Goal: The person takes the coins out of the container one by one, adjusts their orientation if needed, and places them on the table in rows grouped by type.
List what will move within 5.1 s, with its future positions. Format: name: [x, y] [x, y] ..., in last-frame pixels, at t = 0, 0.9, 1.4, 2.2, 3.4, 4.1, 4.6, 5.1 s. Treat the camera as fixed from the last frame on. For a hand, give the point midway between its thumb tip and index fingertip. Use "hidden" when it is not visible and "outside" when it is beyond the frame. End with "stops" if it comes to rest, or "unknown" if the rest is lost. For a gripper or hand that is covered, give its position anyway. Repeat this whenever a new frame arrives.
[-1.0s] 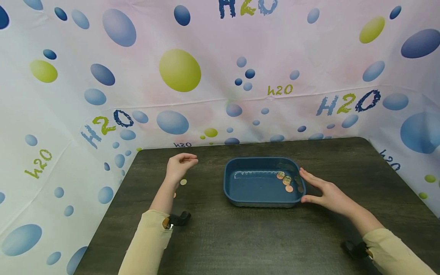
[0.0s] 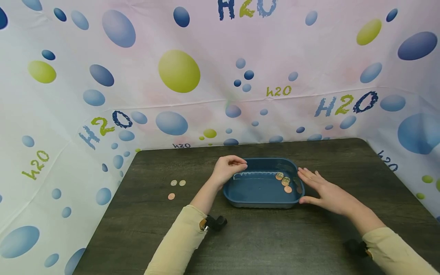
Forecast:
gold coin: [280, 175] [280, 175] [280, 175] [282, 177] [283, 178] [281, 171] [268, 164] [236, 161]
left hand: [247, 165] [284, 170] [282, 172] [283, 178] [285, 178] [282, 168] [266, 162] [234, 158]

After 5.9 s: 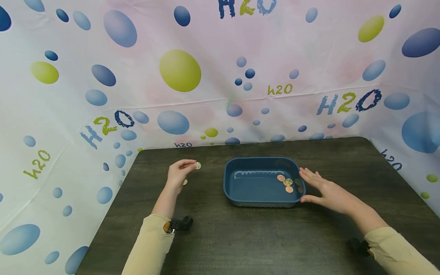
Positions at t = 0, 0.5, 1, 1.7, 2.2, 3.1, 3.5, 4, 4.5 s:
gold coin: [198, 166] [193, 175] [192, 179] stops
left hand: [195, 163] [191, 174] [190, 177] [191, 179] [190, 178] [195, 165] [215, 157] [243, 156] [269, 159]

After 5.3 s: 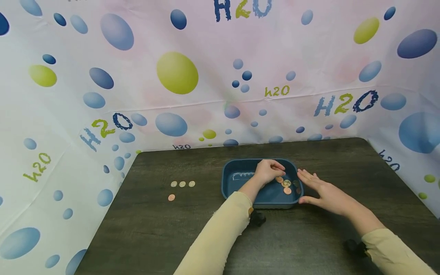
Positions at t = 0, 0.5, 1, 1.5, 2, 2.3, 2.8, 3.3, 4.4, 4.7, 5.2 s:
gold coin: [287, 183] [287, 183] [287, 183] [286, 182] [286, 183] [286, 182] [284, 178] [272, 167] [212, 161] [202, 168] [200, 179]
left hand: [285, 172] [289, 179] [290, 182] [289, 182] [289, 182] [289, 180] [286, 175] [272, 162] [211, 156] [200, 163] [197, 175]

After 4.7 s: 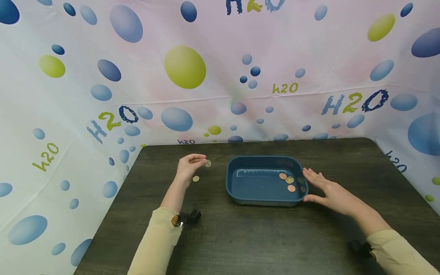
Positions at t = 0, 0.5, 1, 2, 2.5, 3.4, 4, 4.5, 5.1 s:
gold coin: [208, 163] [205, 175] [206, 177] stops
left hand: [206, 159] [202, 170] [204, 174] [203, 171] [215, 155] [273, 159] [284, 174] [287, 176] [286, 177]

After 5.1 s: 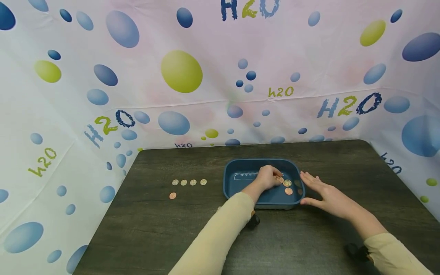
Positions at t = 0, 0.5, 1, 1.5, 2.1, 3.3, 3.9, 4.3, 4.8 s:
copper coin: [280, 180] [280, 180] [281, 180] [279, 174] [256, 168] [187, 184] [183, 192] stops
left hand: [283, 180] [282, 182] [283, 182] [281, 174] [257, 166] [187, 181] [183, 189] stops

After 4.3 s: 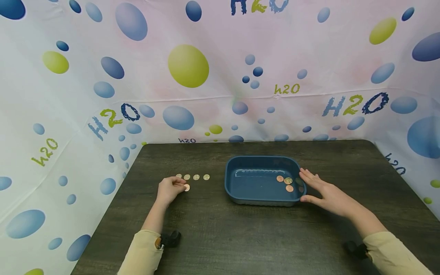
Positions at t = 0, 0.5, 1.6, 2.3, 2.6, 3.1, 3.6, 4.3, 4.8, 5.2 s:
copper coin: [280, 179] [280, 179] [280, 179] [280, 179] [280, 179] [280, 179] [280, 179] [282, 179] [272, 165] [260, 161]
left hand: [185, 186] [185, 184] [257, 159] [279, 169] [282, 173] [282, 179] [281, 180] [285, 178] [275, 164] [261, 159]

